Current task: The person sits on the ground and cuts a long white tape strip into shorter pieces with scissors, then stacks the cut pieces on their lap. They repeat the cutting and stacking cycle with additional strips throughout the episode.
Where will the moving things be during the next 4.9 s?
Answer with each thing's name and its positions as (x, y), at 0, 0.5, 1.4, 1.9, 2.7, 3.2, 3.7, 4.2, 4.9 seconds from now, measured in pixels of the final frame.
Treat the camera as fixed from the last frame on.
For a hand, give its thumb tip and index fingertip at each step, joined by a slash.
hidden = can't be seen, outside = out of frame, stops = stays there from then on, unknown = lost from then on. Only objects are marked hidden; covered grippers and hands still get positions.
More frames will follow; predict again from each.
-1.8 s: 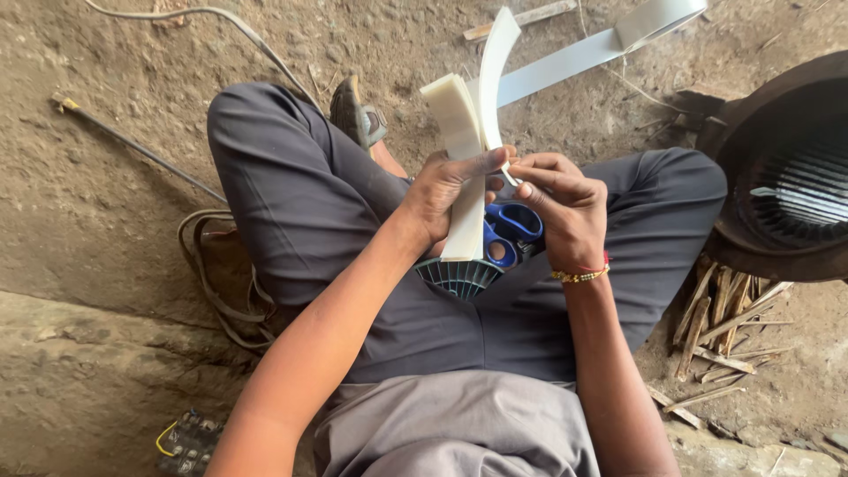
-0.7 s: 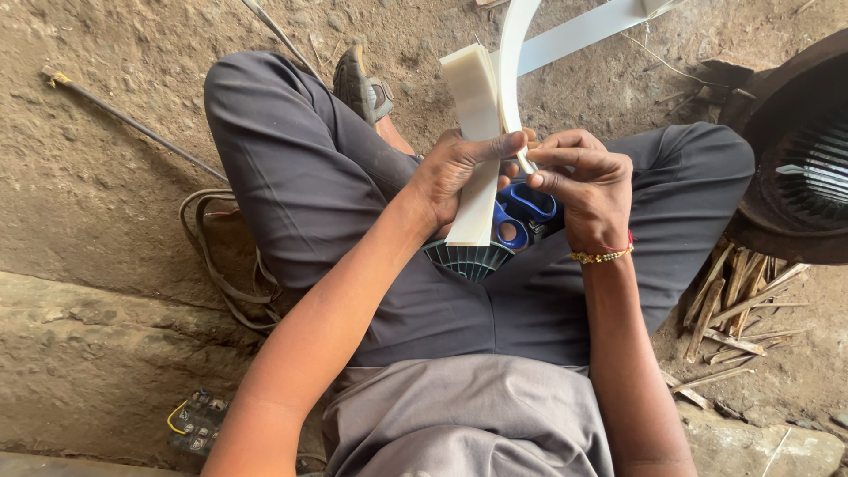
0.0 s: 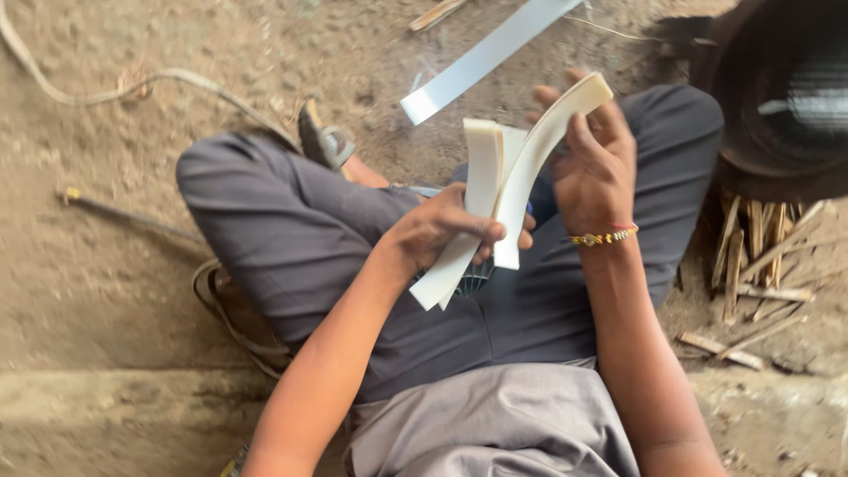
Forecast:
stack of cut white strips: (501, 186) (512, 188) (458, 184) (476, 187) (490, 198) (492, 205) (493, 205) (489, 204) (485, 202)
left hand: (502, 234)/(526, 219) (502, 245)/(521, 225) (461, 154)/(474, 170) (473, 158)/(467, 163) (462, 148)/(463, 147) (469, 155)/(471, 154) (472, 157)/(471, 155) (464, 156)/(462, 158) (462, 150)/(461, 152)
right hand: (577, 115)/(574, 76) (571, 118)/(547, 110) (507, 149)/(491, 143) (503, 146)/(486, 134) (490, 153)/(481, 148) (489, 158)/(475, 156) stops

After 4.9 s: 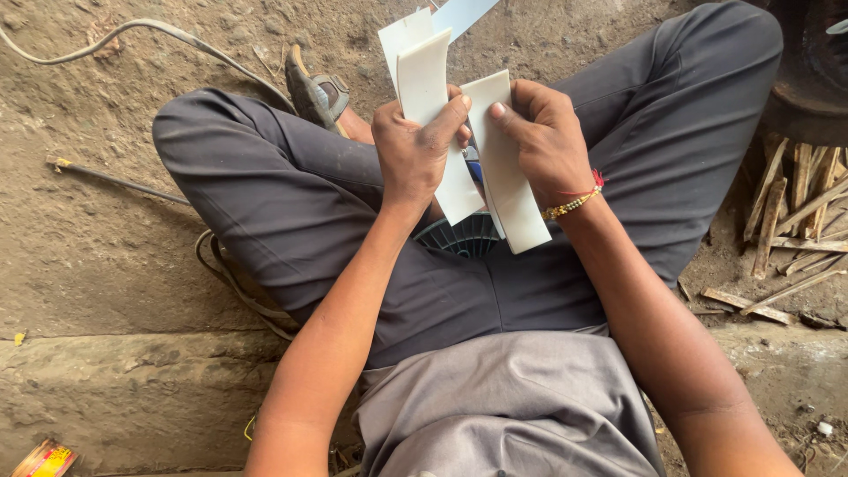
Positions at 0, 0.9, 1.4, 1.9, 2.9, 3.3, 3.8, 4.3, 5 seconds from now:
stack of cut white strips: (493, 156) (485, 138) (493, 139) (488, 137) (469, 128) (475, 136) (506, 113) (505, 101) (471, 127)
left hand: (466, 98)/(465, 100) (486, 115)/(482, 112) (492, 103)/(485, 105) (475, 101)/(473, 100) (465, 92)/(480, 94) (471, 94)/(461, 84) (456, 76)/(463, 78) (451, 85)/(467, 84) (457, 90)/(450, 80)
right hand: (492, 107)/(481, 108) (517, 85)/(496, 79) (518, 82)/(517, 59) (505, 81)/(489, 68) (576, 44)/(562, 24) (500, 81)/(484, 72) (520, 39)/(506, 30) (535, 31)/(536, 9) (484, 70)/(471, 62)

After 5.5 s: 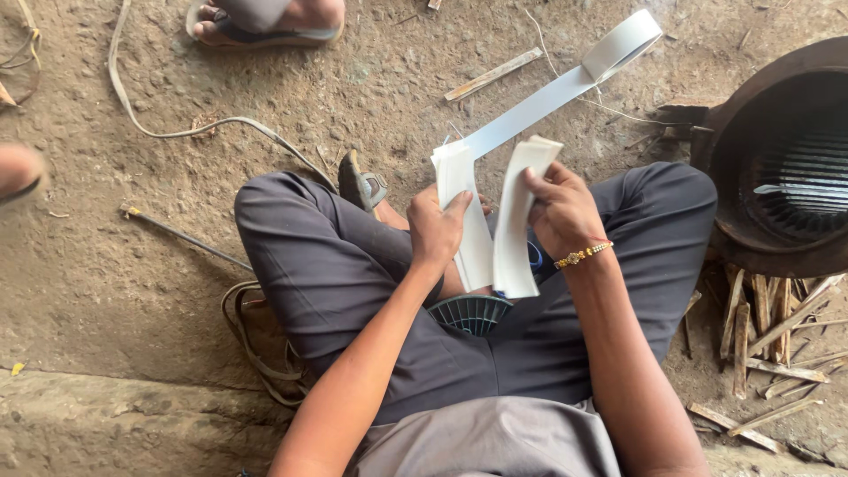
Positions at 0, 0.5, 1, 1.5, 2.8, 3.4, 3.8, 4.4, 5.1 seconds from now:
stack of cut white strips: (511, 219) (515, 216) (488, 225) (494, 228) (491, 225) (493, 231) (536, 210) (484, 226) (477, 241)
left hand: (469, 193)/(475, 193) (471, 196)/(481, 200) (481, 196)/(470, 199) (472, 190)/(466, 188) (480, 195)/(478, 197) (479, 190)/(469, 193) (467, 180)/(477, 192) (476, 184)/(496, 206) (484, 184)/(497, 204)
right hand: (532, 169)/(521, 158) (532, 166)/(538, 151) (501, 181)/(491, 175) (514, 183)/(504, 176) (504, 180)/(494, 170) (504, 186)/(491, 180) (558, 159)/(546, 155) (485, 186)/(488, 170) (499, 196)/(482, 161)

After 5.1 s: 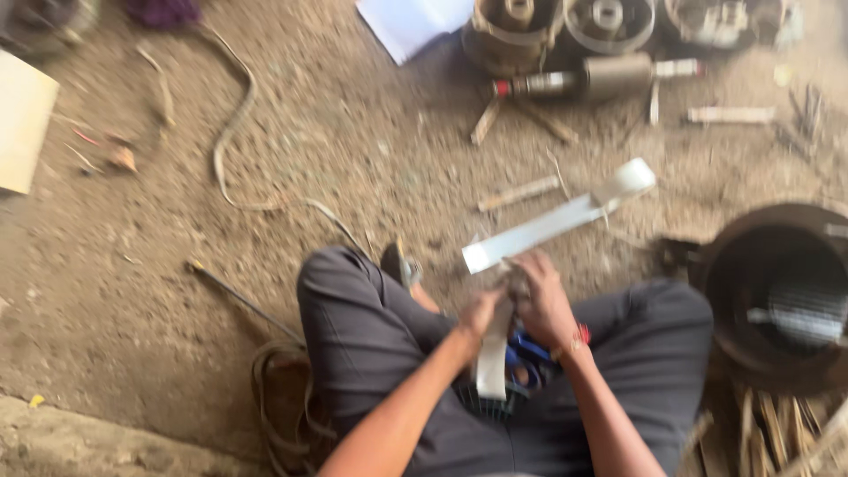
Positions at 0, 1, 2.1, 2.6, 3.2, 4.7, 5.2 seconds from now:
stack of cut white strips: (497, 331) (486, 303) (436, 275) (466, 276) (447, 272) (500, 273) (504, 271)
left hand: (505, 281)/(515, 301) (502, 268)/(505, 290) (412, 255)/(432, 250) (452, 250)/(477, 258) (436, 254)/(450, 254) (495, 278)/(499, 272) (497, 277)/(503, 272)
right hand: (520, 293)/(508, 260) (500, 292)/(491, 266) (469, 335)/(460, 326) (483, 313)/(471, 303) (511, 291)/(510, 291) (507, 285)/(508, 275) (518, 280)/(514, 271)

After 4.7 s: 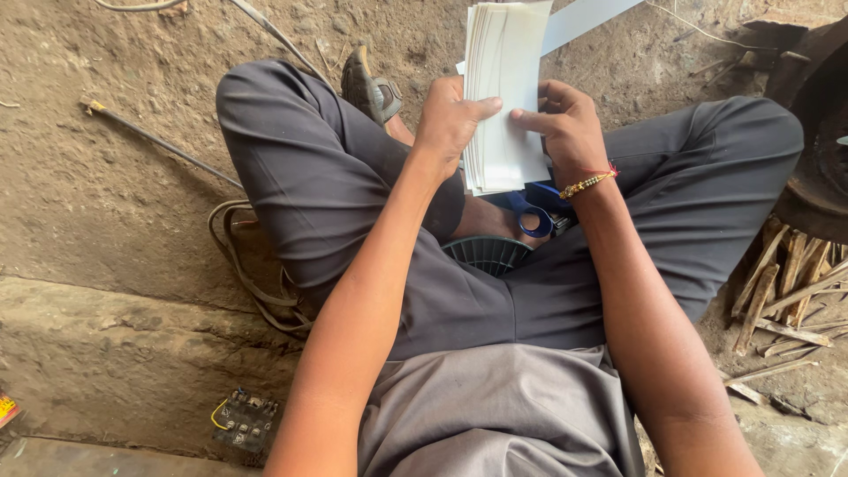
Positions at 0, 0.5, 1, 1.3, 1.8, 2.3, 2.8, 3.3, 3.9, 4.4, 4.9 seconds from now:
stack of cut white strips: (506, 95) (512, 92) (516, 92) stops
left hand: (499, 103)/(505, 94) (502, 101)/(510, 93) (495, 98)/(507, 95) (502, 102)/(509, 97) (493, 94)/(508, 92) (490, 88)/(502, 92) (491, 91)/(503, 94) (493, 91)/(506, 91) (500, 95)/(511, 88) (493, 82)/(514, 87) (499, 88)/(511, 90)
right hand: (516, 113)/(517, 97) (531, 104)/(526, 91) (536, 101)/(529, 88) (534, 102)/(529, 88) (536, 99)/(531, 88) (536, 99)/(532, 88) (537, 102)/(533, 89) (540, 100)/(534, 87) (539, 101)/(533, 85) (544, 101)/(538, 84) (543, 100)/(538, 80)

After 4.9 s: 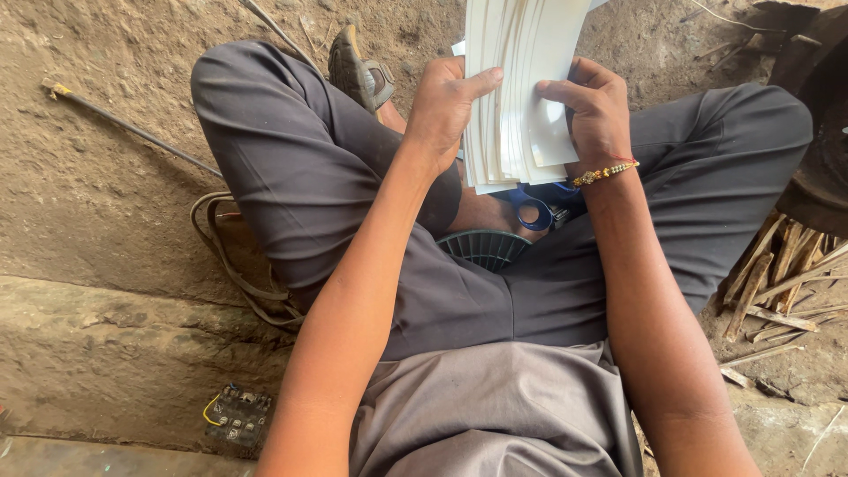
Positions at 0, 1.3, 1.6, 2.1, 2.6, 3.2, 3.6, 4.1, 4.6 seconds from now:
stack of cut white strips: (519, 81) (521, 85) (520, 85) (521, 85) (521, 83) (519, 86) (515, 86) (512, 86) (499, 100)
left hand: (498, 73)/(510, 76) (494, 70)/(510, 78) (495, 69)/(502, 83) (492, 65)/(503, 84) (495, 60)/(490, 90) (488, 56)/(504, 74) (492, 58)/(489, 83) (483, 52)/(488, 83) (508, 82)/(515, 77)
right hand: (544, 86)/(539, 65) (546, 85)/(540, 64) (546, 85)/(542, 63) (549, 84)/(543, 65) (552, 80)/(545, 63) (551, 83)/(544, 63) (548, 82)/(541, 61) (546, 87)/(538, 66) (492, 105)/(490, 83)

